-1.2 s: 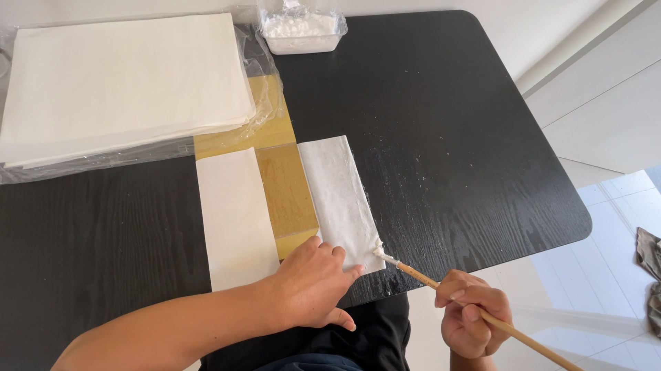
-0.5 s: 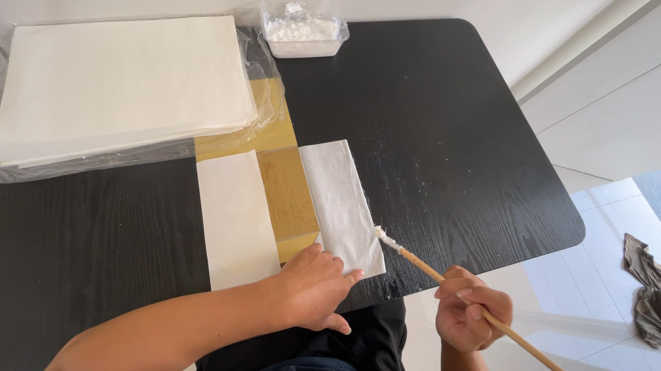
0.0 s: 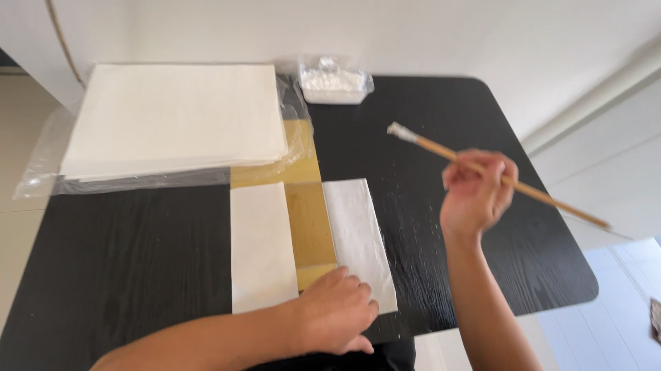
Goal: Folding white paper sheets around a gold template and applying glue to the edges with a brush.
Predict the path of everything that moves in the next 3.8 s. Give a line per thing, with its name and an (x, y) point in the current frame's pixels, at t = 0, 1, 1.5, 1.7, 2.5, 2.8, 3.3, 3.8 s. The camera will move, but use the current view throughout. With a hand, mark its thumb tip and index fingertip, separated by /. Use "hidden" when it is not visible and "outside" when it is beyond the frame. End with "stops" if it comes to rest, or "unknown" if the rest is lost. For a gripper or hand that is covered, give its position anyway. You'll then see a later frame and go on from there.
wooden glue brush: (500, 177) (395, 84) (388, 96) stops
left hand: (370, 351)/(353, 311) (257, 331)/(249, 352) (267, 338)/(261, 343) (268, 331)/(260, 320) (267, 305)/(264, 273) (278, 299)/(267, 272) (383, 326)/(354, 296) (368, 312)/(352, 312)
right hand: (496, 162)/(479, 163) (394, 73)/(389, 84) (375, 137)/(401, 124) (354, 172)/(361, 157) (345, 192)/(347, 172) (348, 191)/(351, 163) (344, 188)/(352, 180) (322, 165)/(349, 173)

